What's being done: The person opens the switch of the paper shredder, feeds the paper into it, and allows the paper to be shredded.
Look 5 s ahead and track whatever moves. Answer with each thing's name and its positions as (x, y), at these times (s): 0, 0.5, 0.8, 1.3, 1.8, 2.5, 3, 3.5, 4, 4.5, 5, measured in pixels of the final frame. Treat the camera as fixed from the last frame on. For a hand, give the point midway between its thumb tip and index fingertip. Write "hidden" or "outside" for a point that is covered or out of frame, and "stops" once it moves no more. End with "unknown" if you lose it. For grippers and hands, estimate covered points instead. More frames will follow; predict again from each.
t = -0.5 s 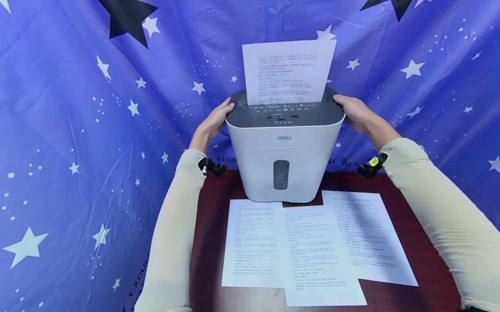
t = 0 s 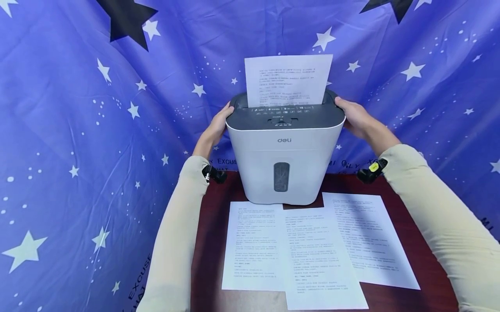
left hand: (239, 103) (238, 103) (238, 103) (238, 103) (238, 103) (238, 103) (239, 106) (231, 142) (265, 204) (279, 228) (282, 231)
right hand: (340, 98) (337, 99) (339, 98) (337, 98) (340, 98) (340, 97) (343, 101) (348, 143) (351, 194) (352, 224) (351, 231)

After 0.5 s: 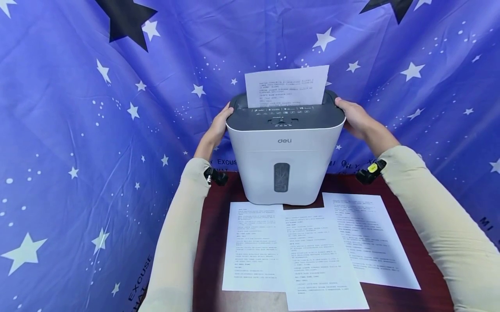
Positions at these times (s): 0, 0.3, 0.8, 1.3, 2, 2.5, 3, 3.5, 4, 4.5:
left hand: (238, 104) (238, 104) (238, 104) (238, 104) (238, 103) (239, 106) (231, 142) (265, 205) (279, 229) (282, 231)
right hand: (337, 99) (339, 99) (337, 99) (340, 98) (340, 97) (344, 101) (348, 143) (351, 194) (352, 224) (351, 231)

